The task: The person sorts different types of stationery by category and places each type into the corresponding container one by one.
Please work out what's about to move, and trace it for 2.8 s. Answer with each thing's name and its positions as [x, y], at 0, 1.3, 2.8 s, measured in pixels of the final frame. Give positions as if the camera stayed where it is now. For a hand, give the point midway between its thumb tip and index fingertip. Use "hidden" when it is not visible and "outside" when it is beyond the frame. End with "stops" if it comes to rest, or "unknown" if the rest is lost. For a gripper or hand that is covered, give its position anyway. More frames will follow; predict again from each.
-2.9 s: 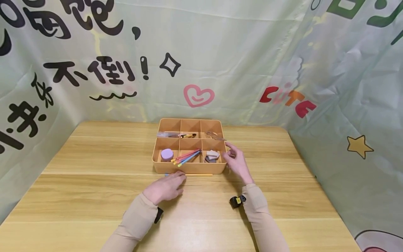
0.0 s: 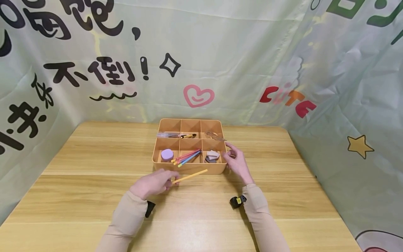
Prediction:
yellow-orange pencil: [187, 177] [180, 136] [185, 154]
left hand: [176, 186] [168, 148] [182, 157]

